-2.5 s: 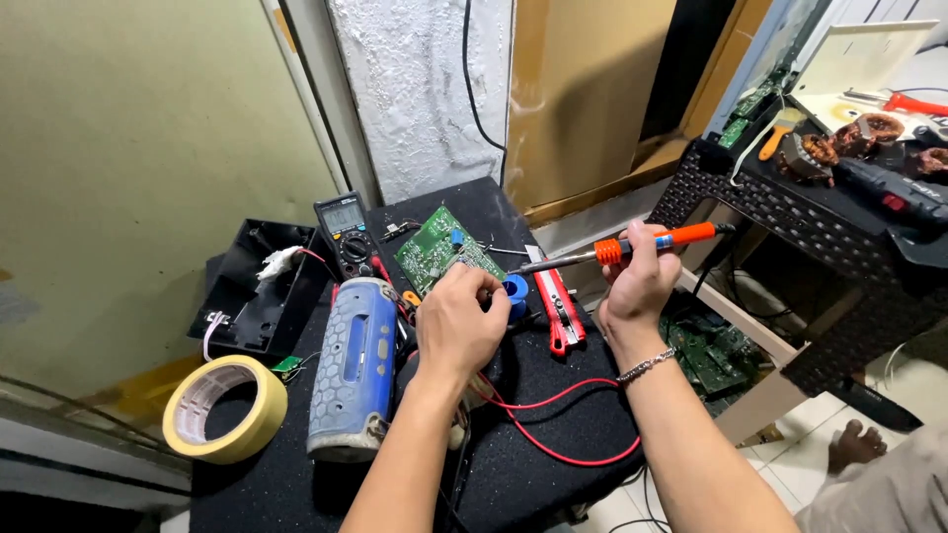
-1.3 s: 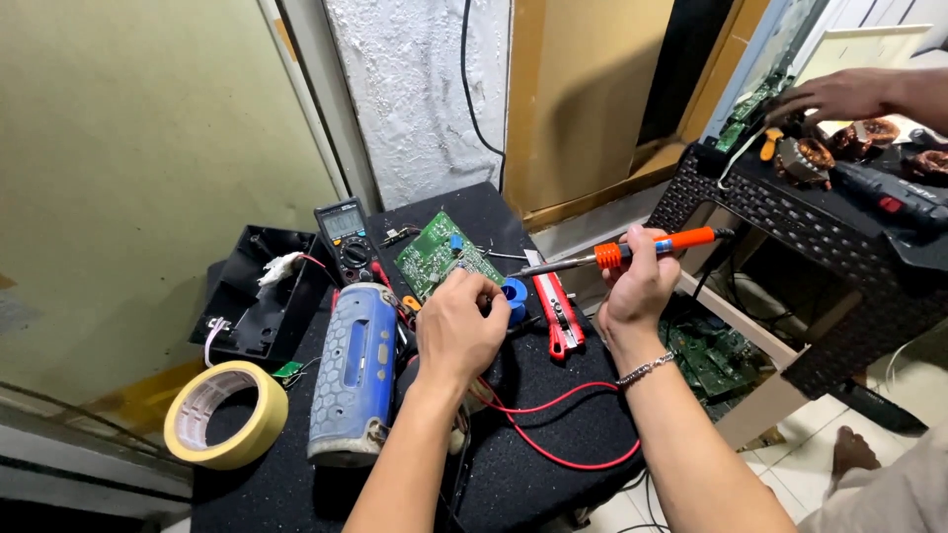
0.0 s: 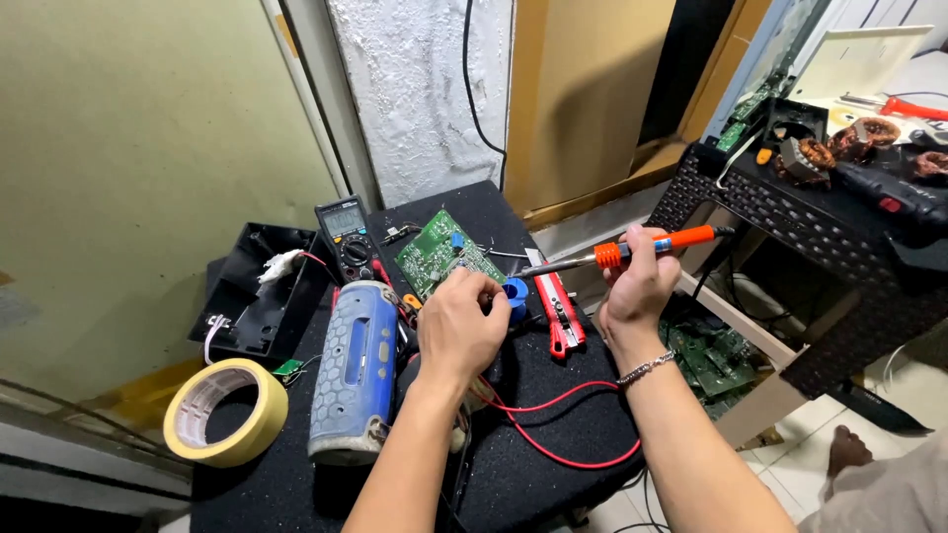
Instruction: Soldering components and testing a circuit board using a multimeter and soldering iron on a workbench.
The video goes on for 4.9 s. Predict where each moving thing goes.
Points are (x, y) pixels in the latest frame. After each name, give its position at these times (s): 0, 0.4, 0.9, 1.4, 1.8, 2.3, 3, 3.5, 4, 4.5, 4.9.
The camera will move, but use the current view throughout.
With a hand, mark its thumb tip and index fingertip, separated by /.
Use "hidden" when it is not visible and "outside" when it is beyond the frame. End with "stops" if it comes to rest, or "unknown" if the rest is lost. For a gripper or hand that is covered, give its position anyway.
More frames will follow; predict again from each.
left hand: (501, 300)/(497, 304) (501, 299)/(497, 304) (505, 300)/(502, 305) (503, 298)/(500, 304) (504, 299)/(500, 304) (504, 298)/(500, 303) (503, 299)/(499, 303) (505, 299)/(501, 303) (503, 297)/(499, 301) (471, 277)/(474, 269) (478, 286)/(478, 286)

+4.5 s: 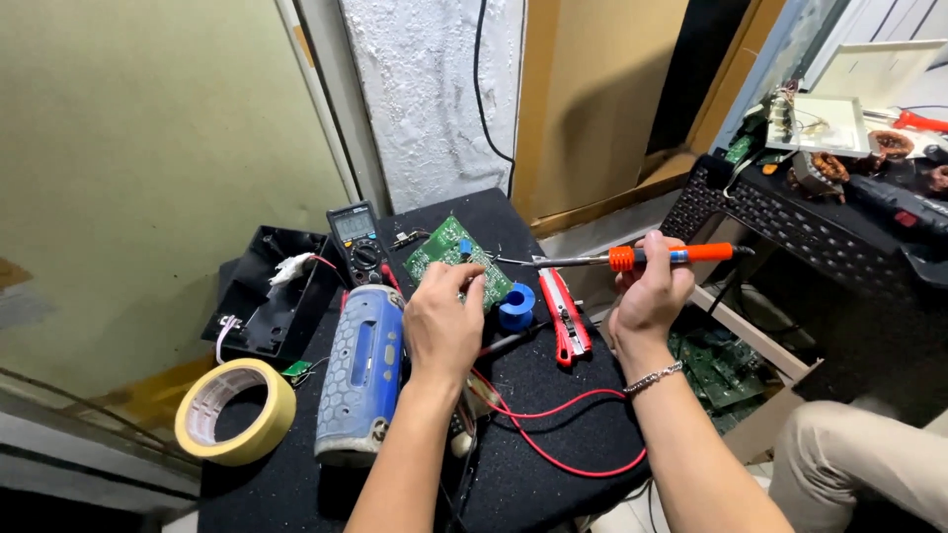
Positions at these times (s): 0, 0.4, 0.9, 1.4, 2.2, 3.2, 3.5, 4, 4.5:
orange soldering iron: (631, 258) (621, 258) (604, 265) (597, 269) (597, 272) (598, 270) (592, 272) stops
left hand: (478, 282)/(482, 275) (485, 291)/(485, 292) (485, 293)/(481, 296) stops
right hand: (653, 234)/(639, 248) (641, 231)/(627, 242) (617, 241)/(612, 249) (605, 247)/(606, 257) (606, 251)/(610, 259) (608, 251)/(610, 258) (603, 250)/(605, 259) stops

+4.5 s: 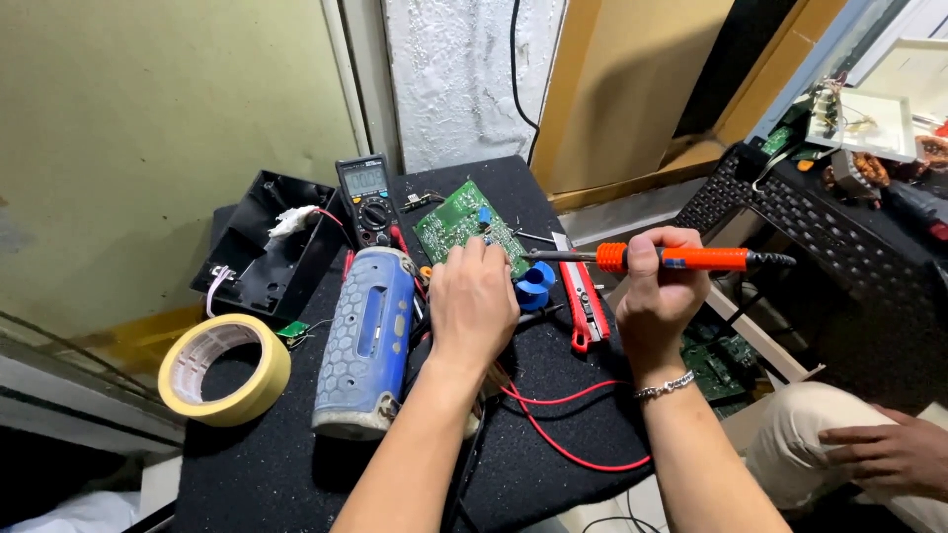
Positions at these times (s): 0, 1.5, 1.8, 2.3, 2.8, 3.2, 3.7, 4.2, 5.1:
right hand: (640, 234)/(644, 246) (644, 234)/(647, 246) (643, 235)/(647, 246) (639, 236)/(643, 248) (647, 235)/(649, 245) (645, 234)/(647, 244) (647, 237)/(651, 245) (655, 233)/(656, 243) (662, 236)/(662, 247)

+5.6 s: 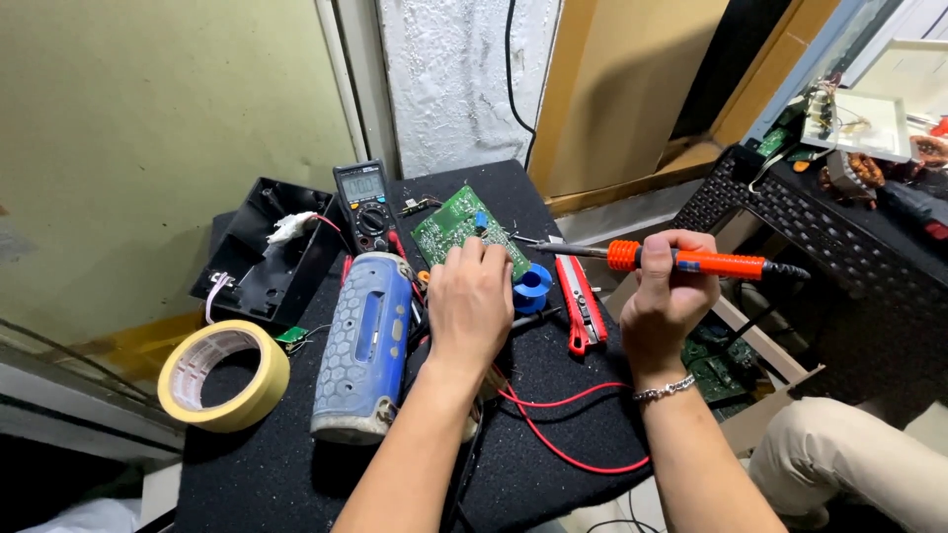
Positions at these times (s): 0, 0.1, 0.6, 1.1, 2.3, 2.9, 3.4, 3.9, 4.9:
orange soldering iron: (638, 256) (639, 256) (646, 231) (587, 233) (546, 238) (545, 237) (541, 238) stops
left hand: (505, 270)/(501, 267) (506, 266)/(504, 263) (495, 250)/(500, 235) (504, 271)/(502, 262) (470, 269)/(471, 249) (475, 275)/(467, 255) (474, 278)/(472, 268) (474, 279)/(471, 267) (469, 285)/(484, 270)
right hand: (660, 236)/(657, 247) (659, 237)/(658, 247) (639, 228)/(663, 209) (565, 247)/(573, 214) (528, 266)/(528, 213) (528, 265)/(528, 214) (528, 267)/(524, 217) stops

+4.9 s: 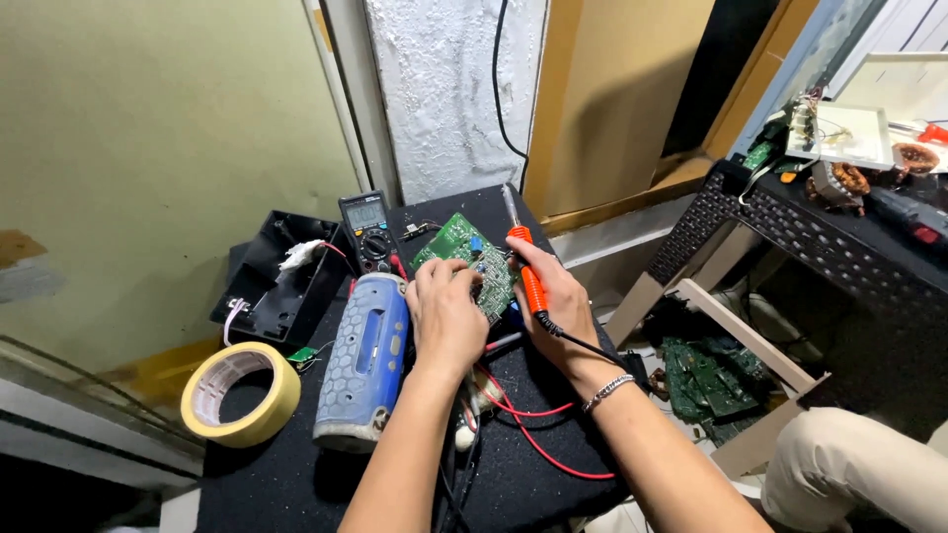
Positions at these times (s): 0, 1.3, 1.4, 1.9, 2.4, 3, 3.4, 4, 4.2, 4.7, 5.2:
orange soldering iron: (524, 258) (542, 248) (542, 248) (541, 250) (544, 248) (567, 243) (626, 228) (643, 328) (606, 356) (551, 349) (541, 350)
green circuit board: (468, 262) (466, 256) (466, 256) (465, 257) (465, 258) (466, 262) (474, 259) (489, 267) (487, 267) stops
left hand: (465, 301)/(479, 287) (491, 270)/(488, 272) (489, 270)/(486, 271) (477, 269)/(479, 259) (491, 279)/(484, 280) (484, 269)/(475, 275) (495, 280)/(485, 259) (486, 276)/(483, 278) (485, 270)/(475, 278) (478, 270)/(469, 280) (477, 273)/(466, 280)
right hand: (518, 285)/(508, 237) (529, 281)/(526, 228) (529, 281)/(527, 229) (529, 282)/(526, 230) (530, 278)/(529, 226) (559, 250)/(561, 222) (643, 231)/(638, 230) (682, 338)/(651, 328) (631, 368)/(611, 363) (570, 354)/(562, 359) (563, 357)/(551, 361)

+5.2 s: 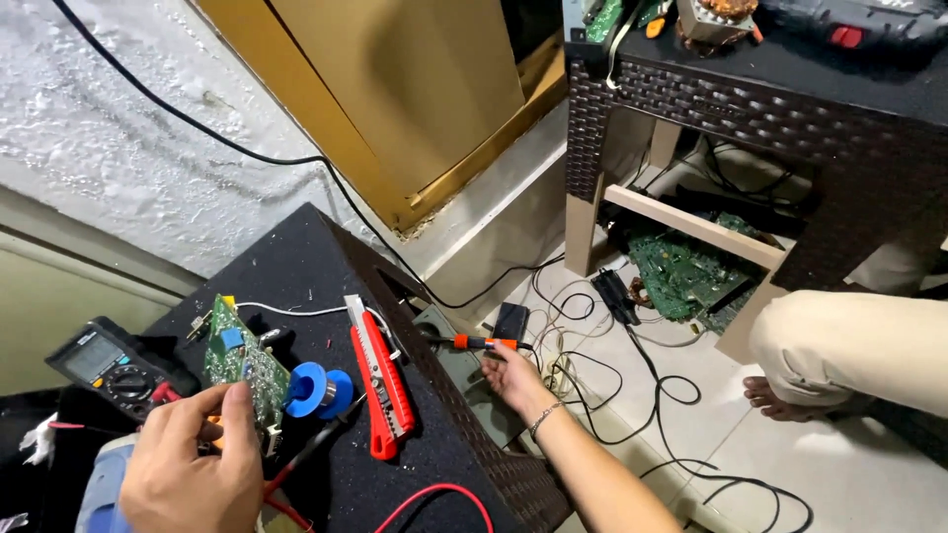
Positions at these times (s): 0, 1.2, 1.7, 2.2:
orange soldering iron: (470, 342) (455, 357) stops
right hand: (495, 341)/(488, 347) (482, 355)/(470, 377) (482, 353)/(474, 379) (480, 348)/(486, 341)

